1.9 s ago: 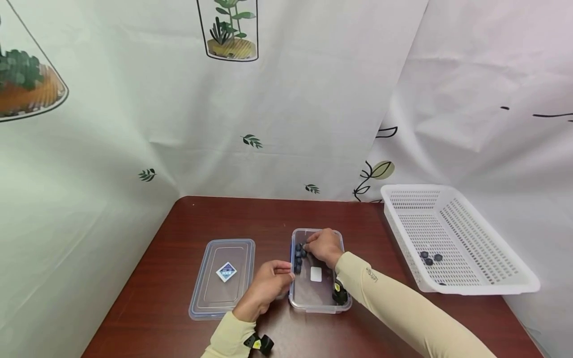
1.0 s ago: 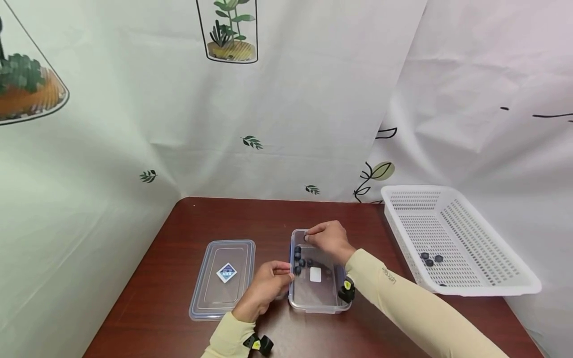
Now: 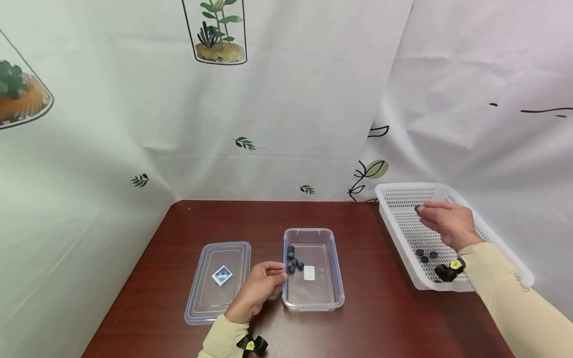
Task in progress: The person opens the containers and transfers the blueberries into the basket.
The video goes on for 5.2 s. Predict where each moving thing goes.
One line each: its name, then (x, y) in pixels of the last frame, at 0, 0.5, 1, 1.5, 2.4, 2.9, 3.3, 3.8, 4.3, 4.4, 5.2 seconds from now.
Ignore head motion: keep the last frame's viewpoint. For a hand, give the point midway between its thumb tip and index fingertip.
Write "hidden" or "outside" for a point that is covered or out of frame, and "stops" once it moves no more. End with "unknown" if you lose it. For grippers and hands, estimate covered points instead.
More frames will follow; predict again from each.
blueberry: (417, 209) (428, 218) (401, 218) stops
blueberry: (301, 266) (301, 266) (301, 266) (301, 266) (301, 266) (301, 266) (296, 265) (297, 260) (327, 238) (338, 232) (422, 216)
right hand: (419, 208) (431, 219) (426, 217) (386, 208) (303, 248) (295, 263) (292, 272) (293, 264) (324, 236) (335, 229) (420, 211)

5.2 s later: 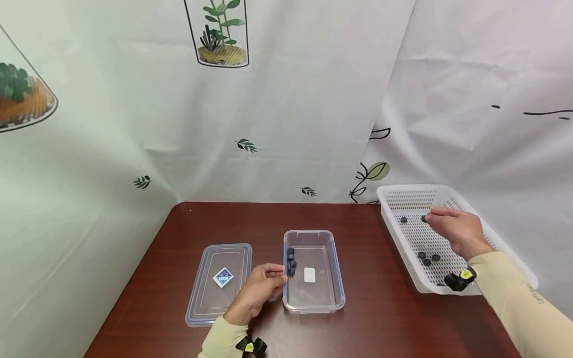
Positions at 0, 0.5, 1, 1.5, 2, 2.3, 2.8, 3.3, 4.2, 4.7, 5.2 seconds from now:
blueberry: (424, 219) (421, 231) (418, 244) hidden hidden hidden hidden hidden hidden hidden hidden
blueberry: (291, 271) (291, 271) (291, 271) (291, 271) (291, 271) (291, 271) (291, 271) (291, 271) (291, 273) (299, 251) (332, 227)

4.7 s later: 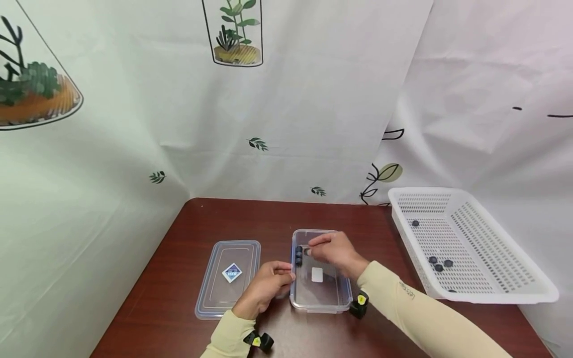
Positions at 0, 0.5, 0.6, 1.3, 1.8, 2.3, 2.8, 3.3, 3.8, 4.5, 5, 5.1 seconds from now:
blueberry: (307, 250) (342, 227) (350, 224) hidden hidden hidden hidden hidden hidden hidden hidden hidden
right hand: (305, 251) (342, 225) (349, 222) unknown

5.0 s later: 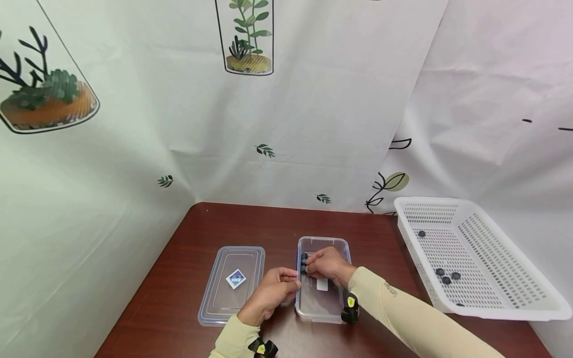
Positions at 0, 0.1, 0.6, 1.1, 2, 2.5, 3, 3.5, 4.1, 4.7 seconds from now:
blueberry: (304, 268) (304, 268) (304, 269) (304, 269) (325, 249) (353, 235) (407, 217) (448, 224) hidden hidden
right hand: (302, 272) (301, 272) (300, 275) (298, 273) (321, 248) (351, 234) (406, 215) (450, 225) (452, 228) (401, 213)

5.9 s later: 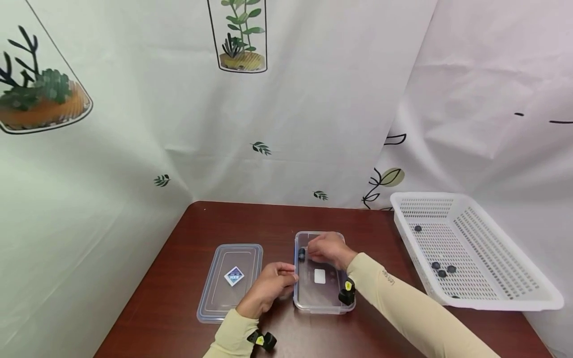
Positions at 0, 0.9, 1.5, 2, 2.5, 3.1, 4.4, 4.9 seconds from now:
blueberry: (302, 258) (302, 259) (301, 258) (314, 236) (370, 209) (443, 215) (418, 239) (418, 239)
right hand: (304, 252) (297, 263) (296, 261) (312, 236) (371, 210) (447, 216) (438, 222) (380, 216)

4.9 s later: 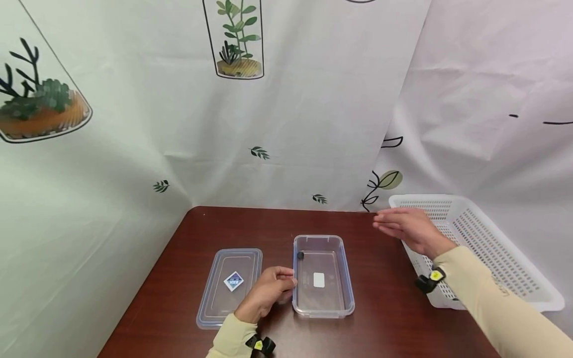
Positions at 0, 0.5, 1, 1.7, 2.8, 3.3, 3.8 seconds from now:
blueberry: (300, 256) (300, 256) (300, 256) (300, 254) (298, 254) (310, 237) (359, 211)
right hand: (378, 218) (322, 232) (303, 250) (297, 258) (294, 256) (308, 239) (352, 215)

